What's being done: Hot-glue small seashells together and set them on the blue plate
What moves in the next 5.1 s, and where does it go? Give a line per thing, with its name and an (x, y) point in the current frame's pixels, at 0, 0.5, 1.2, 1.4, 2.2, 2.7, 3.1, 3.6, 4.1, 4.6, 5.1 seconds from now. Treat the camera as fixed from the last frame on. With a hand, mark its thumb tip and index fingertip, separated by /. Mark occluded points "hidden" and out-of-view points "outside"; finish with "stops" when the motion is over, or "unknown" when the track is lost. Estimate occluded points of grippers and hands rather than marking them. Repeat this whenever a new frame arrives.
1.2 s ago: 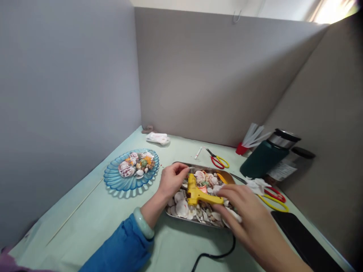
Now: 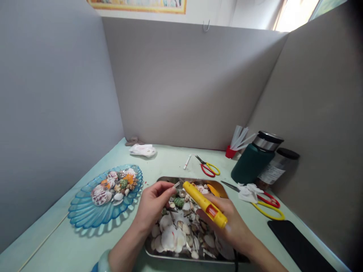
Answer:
yellow hot glue gun: (205, 205) (201, 213) stops
right hand: (202, 211)/(199, 207) (199, 222)/(195, 213) (199, 220)/(197, 216) (200, 221)/(196, 213) (199, 223)/(194, 211) (200, 221)/(194, 209) (200, 221)/(195, 211) (201, 222)/(196, 214) (200, 218)/(197, 214) (201, 220)/(196, 213) (201, 222)/(197, 214)

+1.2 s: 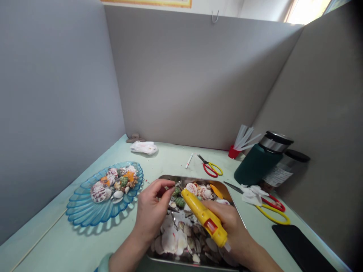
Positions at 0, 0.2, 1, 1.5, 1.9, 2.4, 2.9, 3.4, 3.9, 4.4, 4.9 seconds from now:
right hand: (202, 223)/(200, 219) (203, 224)/(199, 215) (202, 227)/(196, 213) (203, 224)/(197, 212) (203, 225)/(198, 214) (204, 225)/(199, 217) stops

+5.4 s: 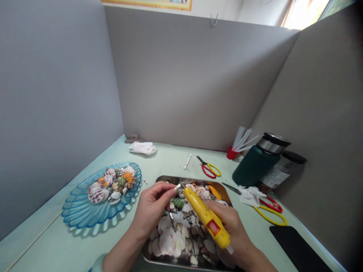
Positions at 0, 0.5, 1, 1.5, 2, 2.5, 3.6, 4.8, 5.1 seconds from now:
yellow hot glue gun: (207, 218) (206, 219) (206, 219) (205, 218) (204, 221) stops

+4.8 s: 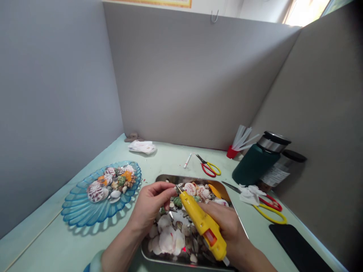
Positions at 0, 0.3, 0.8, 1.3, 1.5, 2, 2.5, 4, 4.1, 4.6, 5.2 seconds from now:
yellow hot glue gun: (203, 224) (204, 222) (203, 224) (203, 221) (204, 221) (203, 223) (202, 224) (202, 222) (202, 223) (203, 223) (217, 198)
small metal hair clip: (178, 186) (177, 186) (177, 186) (176, 186) (176, 186) (177, 185) (177, 186) (177, 185) (177, 185) (177, 185) (183, 195)
left hand: (177, 189)/(177, 189) (176, 188)/(176, 189) (176, 188)/(176, 188) (175, 187)/(175, 188) (175, 188)/(176, 188) (176, 188)/(176, 188) (176, 188)/(176, 187) (176, 188)/(174, 188) (176, 188)/(174, 188) (175, 187)/(175, 188) (181, 195)/(181, 195)
right hand: (198, 227)/(194, 210) (199, 226)/(195, 208) (198, 228)/(194, 208) (199, 225)/(196, 206) (199, 225)/(195, 208) (198, 227)/(195, 208) (199, 228)/(195, 209) (198, 227)/(195, 209) (197, 228)/(194, 211) (199, 227)/(194, 210) (204, 207)/(203, 204)

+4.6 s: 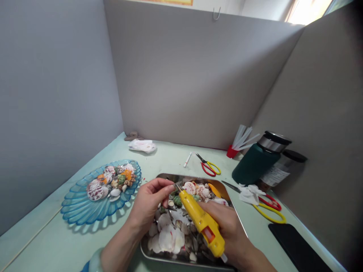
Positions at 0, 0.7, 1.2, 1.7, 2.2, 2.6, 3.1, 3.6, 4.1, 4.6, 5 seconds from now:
yellow hot glue gun: (202, 222) (217, 197) (214, 196) (218, 196) (221, 195) (221, 194) (219, 194) (216, 195) stops
small metal hair clip: (177, 184) (183, 194) (193, 206) (199, 204) (201, 205) (199, 204) (198, 205) (194, 205) (200, 207) hidden hidden
small white seashell: hidden hidden hidden hidden (168, 220) (180, 205) (188, 204) (193, 200) (196, 202) (196, 204) (196, 206)
left hand: (175, 186)/(174, 187) (181, 193)/(180, 194) (194, 205)/(191, 208) (186, 198)/(186, 196) (165, 217)/(170, 219) (183, 200)/(183, 197) (186, 197)/(189, 197) (191, 201)/(194, 196) (194, 203)/(193, 197) (195, 207)/(192, 197) (196, 209)/(195, 201)
right hand: (198, 225)/(194, 208) (203, 206)/(203, 203) (198, 207)/(195, 204) (202, 206)/(201, 205) (204, 202)/(204, 201) (203, 203)/(204, 204) (203, 204)/(207, 213) (201, 204)/(204, 211) (201, 207)/(209, 219) (201, 208)/(206, 216) (200, 209)/(203, 216)

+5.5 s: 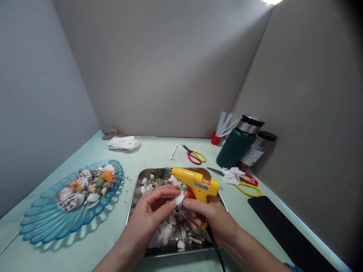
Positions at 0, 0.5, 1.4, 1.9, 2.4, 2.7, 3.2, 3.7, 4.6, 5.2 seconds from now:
yellow hot glue gun: (197, 185) (198, 184) (199, 182) (200, 184) (196, 192) (195, 194) (201, 192) (202, 194) (203, 187) (195, 189)
small metal hair clip: hidden hidden (177, 203) (175, 190) (176, 196) (175, 195) (178, 198) (177, 199) (176, 196) (178, 201)
small white seashell: (180, 199) (181, 199) (179, 197) (175, 200) (177, 203) (176, 205) (178, 208) (178, 209) (178, 204) (175, 199)
left hand: (178, 201)/(180, 195) (180, 201)/(182, 193) (180, 206)/(183, 192) (174, 191)/(175, 188) (179, 198)/(179, 196) (178, 197)/(179, 197) (179, 199)/(180, 199) (180, 201)/(181, 200) (176, 197)/(179, 193) (179, 200)/(171, 195)
right hand: (183, 199)/(194, 213) (185, 199)/(198, 216) (186, 197)/(196, 211) (184, 196)/(185, 196) (183, 202)/(182, 202) (180, 206)/(178, 202) (184, 202)/(186, 206) (184, 203)/(185, 207) (187, 196)/(185, 199) (181, 205)/(180, 201)

